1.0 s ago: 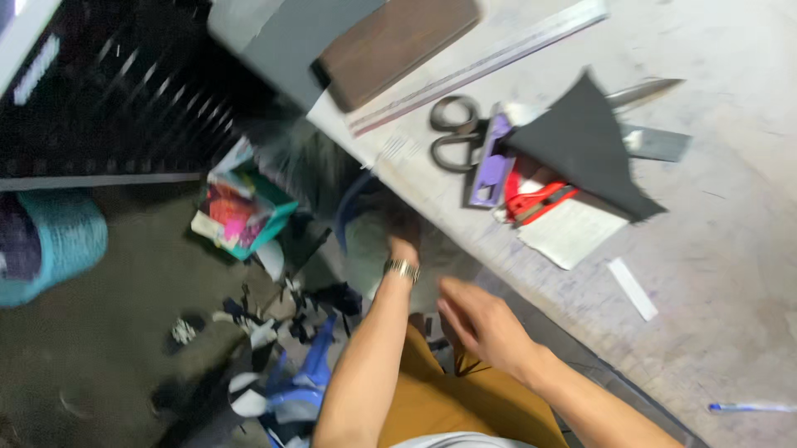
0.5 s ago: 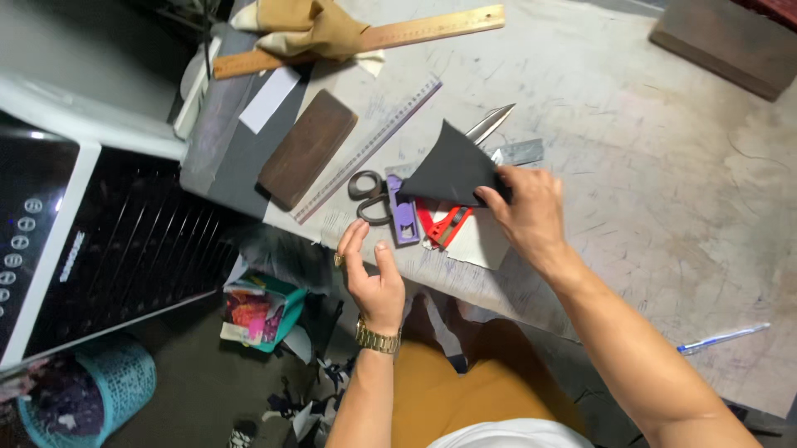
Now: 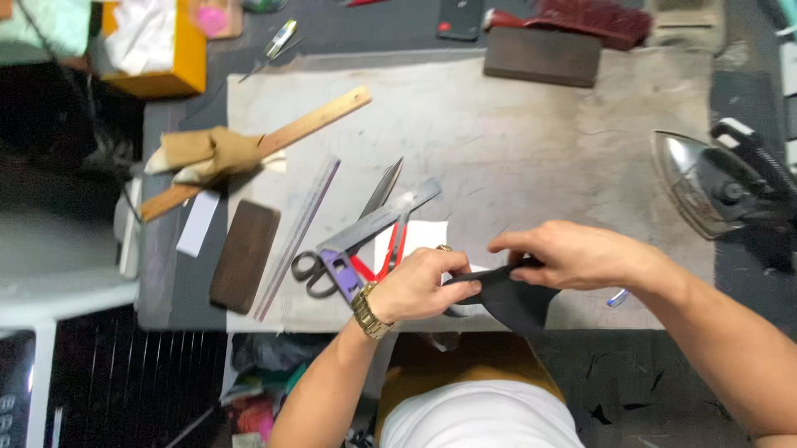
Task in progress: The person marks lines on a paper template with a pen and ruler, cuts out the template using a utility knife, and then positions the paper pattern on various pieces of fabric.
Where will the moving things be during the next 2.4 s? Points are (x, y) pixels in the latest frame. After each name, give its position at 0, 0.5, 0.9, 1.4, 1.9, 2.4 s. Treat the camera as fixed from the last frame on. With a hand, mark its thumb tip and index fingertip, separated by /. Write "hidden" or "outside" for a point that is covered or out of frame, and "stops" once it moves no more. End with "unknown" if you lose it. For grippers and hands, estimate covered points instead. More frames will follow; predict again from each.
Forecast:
black curved fabric piece: (513, 296) (523, 168) (537, 175) (524, 187) (526, 190) (531, 186)
small white paper strip: (466, 311) (466, 311) (466, 311) (466, 311) (481, 294) (496, 278)
left hand: (477, 283)/(467, 285) (506, 206)/(503, 207) (527, 199)/(523, 185) (487, 143)/(491, 126) (524, 254)/(530, 231) (486, 279)/(479, 274)
right hand: (511, 271)/(490, 253) (744, 224)/(773, 182) (680, 191)/(696, 160) (559, 175)/(574, 159) (582, 172)/(609, 151) (512, 262)/(506, 252)

